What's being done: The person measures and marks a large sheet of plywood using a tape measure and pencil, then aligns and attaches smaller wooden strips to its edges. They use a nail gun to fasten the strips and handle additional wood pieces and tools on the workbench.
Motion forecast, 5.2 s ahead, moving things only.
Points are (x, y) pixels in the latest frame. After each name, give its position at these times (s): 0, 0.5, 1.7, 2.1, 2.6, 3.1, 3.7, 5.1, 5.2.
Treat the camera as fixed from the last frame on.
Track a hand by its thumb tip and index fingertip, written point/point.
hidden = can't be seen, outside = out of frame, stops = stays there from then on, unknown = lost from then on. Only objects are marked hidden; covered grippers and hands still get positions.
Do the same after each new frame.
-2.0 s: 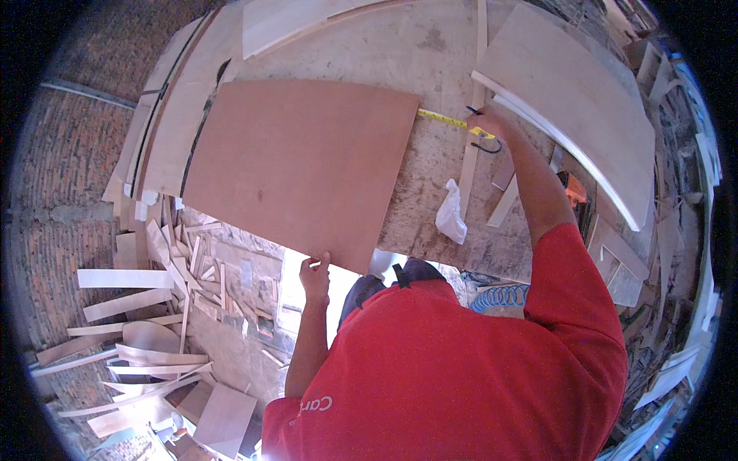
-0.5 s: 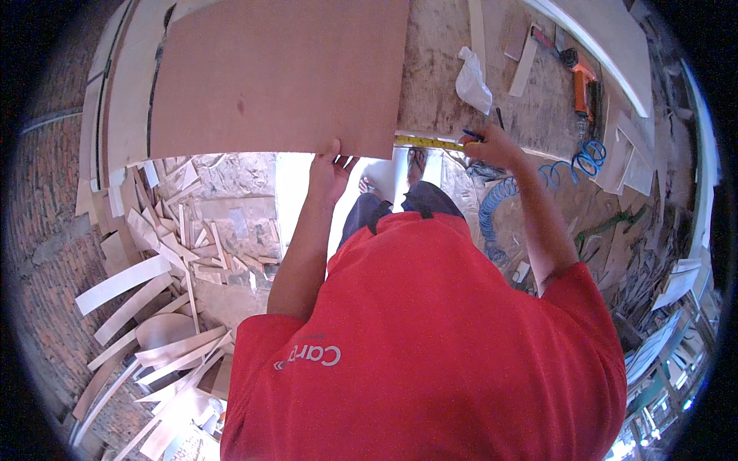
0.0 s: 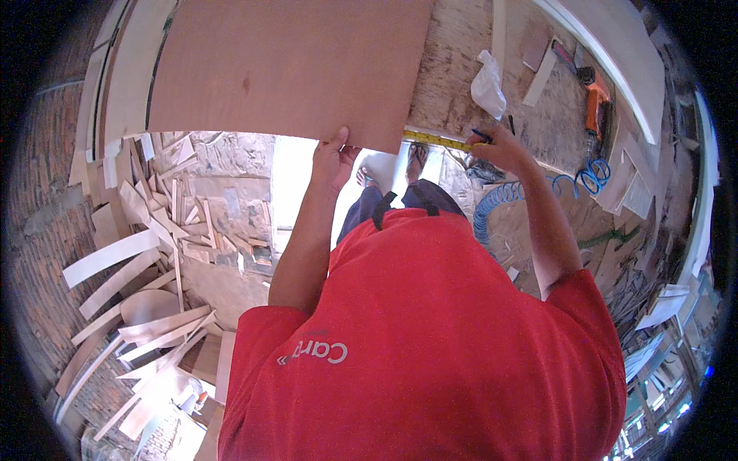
reddish-brown plywood panel: (288, 52) (289, 55) (293, 53) (295, 50) (292, 50) (292, 52) (293, 52) (278, 33) (272, 22)
yellow tape measure: (476, 148) (480, 148) (428, 158) (432, 154) (490, 150) (477, 142) (478, 140) (552, 112) (552, 112)
blue pen: (482, 135) (483, 134) (436, 126) (439, 120) (496, 133) (482, 125) (482, 123) (542, 44) (512, 45)
left hand: (343, 128)/(342, 120) (349, 128)/(347, 120) (346, 134)/(346, 127) (347, 130)/(347, 124) (347, 129)/(348, 123) (345, 128)/(349, 126) (349, 129)/(344, 122) (337, 92)/(335, 95) (345, 57)/(343, 65)
right hand: (474, 151)/(478, 149) (477, 150)/(478, 148) (425, 139)/(409, 139) (425, 136)/(418, 137) (490, 150)/(492, 152) (473, 142)/(472, 142) (474, 141)/(473, 139) (536, 50)/(525, 33) (514, 43)/(493, 18)

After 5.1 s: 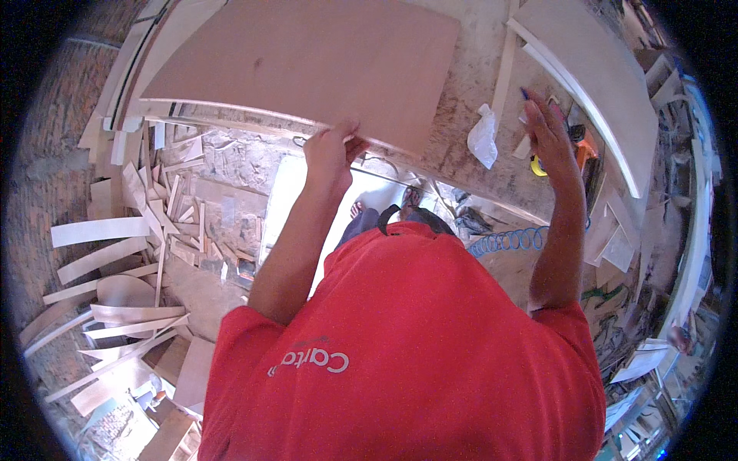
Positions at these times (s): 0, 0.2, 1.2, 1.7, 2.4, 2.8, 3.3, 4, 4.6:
reddish-brown plywood panel: (317, 58) (315, 47) (300, 34) (297, 35) (333, 56) (325, 82) (339, 98) stops
blue pen: (528, 99) (498, 96) (487, 72) (484, 73) (513, 155) stops
orange nail gun: (585, 150) (585, 150) (585, 150) (585, 150) (585, 150) (580, 151) (584, 171) (393, 170) (411, 162)
left hand: (354, 121)/(352, 123) (368, 92)/(364, 98) (398, 55)/(390, 65) (396, 57)/(383, 66) (364, 138)/(361, 135) (346, 161)/(345, 158) (353, 162)/(353, 159) (366, 162)/(367, 156) (366, 160)/(366, 157)
right hand: (529, 107)/(523, 91) (508, 98)/(495, 76) (478, 59)/(474, 59) (474, 60)/(471, 62) (520, 150)/(527, 161) (566, 163)/(579, 152) (581, 176)/(584, 170) (422, 189)/(429, 170) (433, 179)/(436, 159)

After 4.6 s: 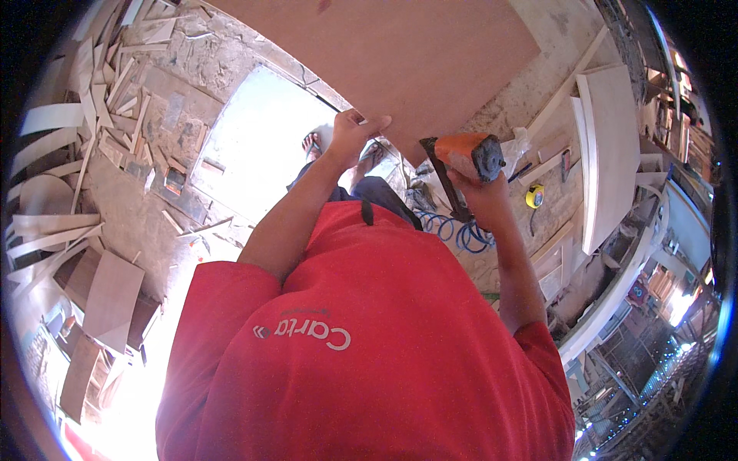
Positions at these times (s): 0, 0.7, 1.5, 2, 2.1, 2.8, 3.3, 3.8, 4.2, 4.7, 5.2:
reddish-brown plywood panel: (398, 40) (375, 33) (339, 5) (343, 7) (347, 6) outside outside outside outside outside outside
blue pen: (520, 173) (520, 173) (520, 173) (520, 173) (518, 176) (658, 140) hidden hidden hidden hidden (557, 94)
orange nail gun: (466, 163) (473, 160) (560, 205) (549, 215) stops
left hand: (387, 119)/(385, 113) (384, 116)/(378, 114) (329, 94)/(340, 108) (373, 116)/(382, 113) (379, 115)/(387, 113) (311, 77)/(367, 60) (164, 20)/outside (177, 22)/(295, 3) (196, 29)/(290, 8) (202, 32)/(301, 16) (338, 113)/(369, 97)
right hand: (454, 174)/(463, 155) (457, 176)/(461, 165) (542, 204)/(558, 207) (496, 176)/(501, 179) (501, 179)/(506, 181) (634, 72)/(617, 54) unknown

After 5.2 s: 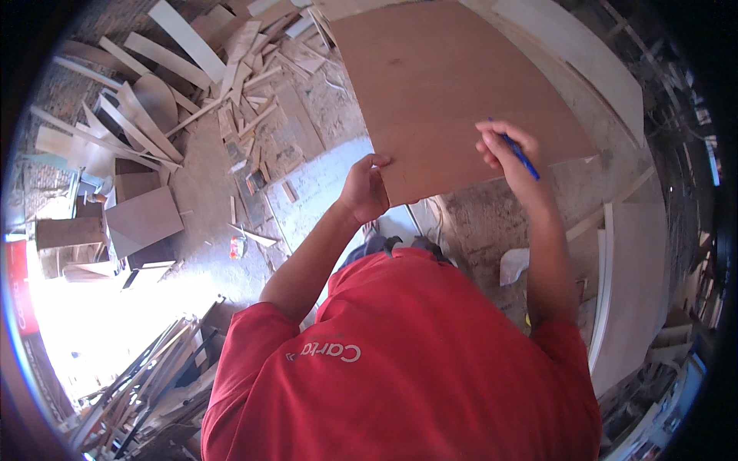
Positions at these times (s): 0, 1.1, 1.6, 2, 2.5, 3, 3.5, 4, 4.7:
reddish-brown plywood panel: (455, 92) (473, 111) (473, 111) (473, 111) (473, 111) (462, 138) (458, 131) (453, 134) (474, 111)
blue pen: (515, 151) (426, 156) (395, 141) (376, 132) (352, 121) (358, 87) (340, 99) (326, 94) (254, 87)
left hand: (386, 157)/(413, 161) (272, 215)/(274, 217) (278, 158)/(276, 158) (301, 37)/(301, 38) (339, 29)/(344, 32) (371, 46)/(370, 52) (349, 57)/(350, 62) (348, 49)/(353, 59) (344, 4)/(351, 15)
right hand: (486, 134)/(477, 129) (424, 150)/(441, 135) (436, 116)/(451, 111) (446, 71)/(455, 73) (357, 119)/(357, 129) (365, 77)/(359, 86) (344, 83)/(344, 91) (336, 82)/(336, 84) (272, 100)/(286, 94)

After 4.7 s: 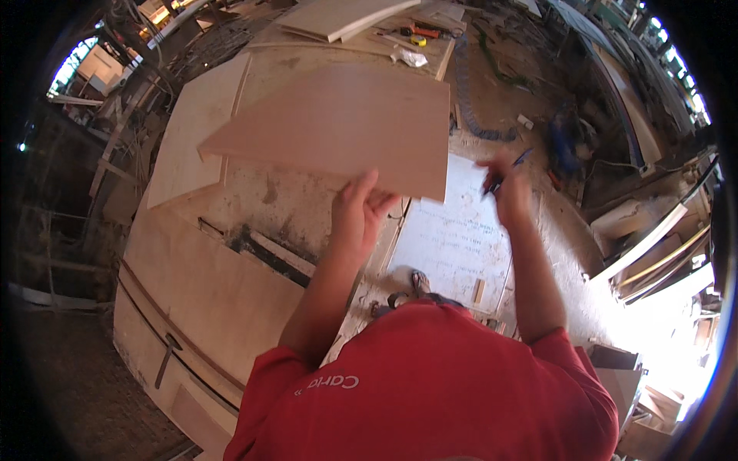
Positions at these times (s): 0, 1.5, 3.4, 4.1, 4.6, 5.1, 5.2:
reddish-brown plywood panel: (346, 127) (349, 96) (352, 157) (346, 156) stops
blue pen: (507, 172) (489, 97) (484, 125) (399, 53) (373, 61) (371, 58) (379, 61)
left hand: (369, 172)/(375, 167) (398, 115)/(399, 118) (374, 204)/(342, 210) (368, 162)/(340, 171) (371, 176)/(343, 183) (370, 172)/(344, 182) (372, 164)/(346, 174)
right hand: (500, 151)/(482, 169) (460, 112)/(460, 119) (474, 121)/(474, 117) (393, 54)/(392, 49) (374, 67)/(370, 58) (371, 63)/(371, 62) (378, 64)/(378, 66)

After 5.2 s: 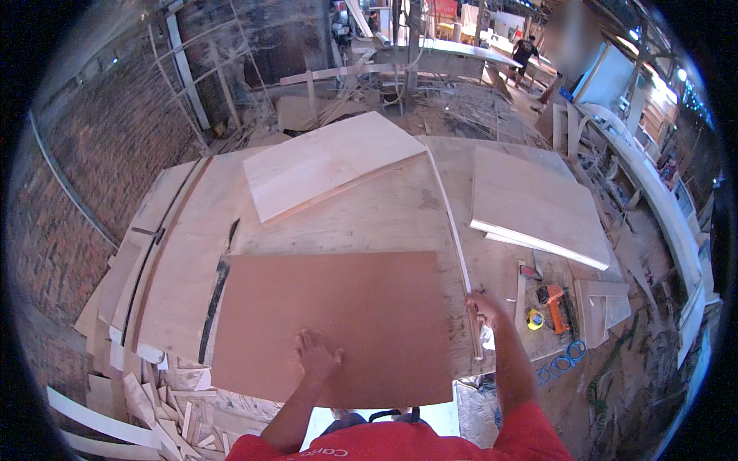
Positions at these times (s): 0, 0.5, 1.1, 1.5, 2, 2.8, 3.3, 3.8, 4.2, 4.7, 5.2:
blue pen: (475, 296) (475, 376) (432, 366) (463, 378) (462, 376) (463, 367) (456, 362) (461, 358) (466, 354) (467, 362) (465, 365)
long wooden strip: (454, 230) (396, 248) (293, 375) (328, 379) (327, 383) (315, 386) (315, 386) (323, 380) (324, 384) (325, 389) (323, 390)
left hand: (338, 353)/(317, 332) (301, 357)/(300, 354) (307, 392)/(293, 367) (294, 383)/(285, 365) (286, 386)/(278, 375) (292, 391)/(284, 374) (290, 391)/(283, 373) (313, 374)/(308, 359) (286, 388)/(278, 370) stops
right hand: (468, 297)/(469, 299) (453, 368)/(468, 365) (419, 383)/(418, 365) (457, 382)/(452, 366) (456, 376)/(457, 367) (449, 369)/(458, 360) (441, 375)/(449, 366) (483, 363)/(490, 361) (448, 366)/(465, 362) (449, 373)/(465, 371) (446, 377)/(461, 374)

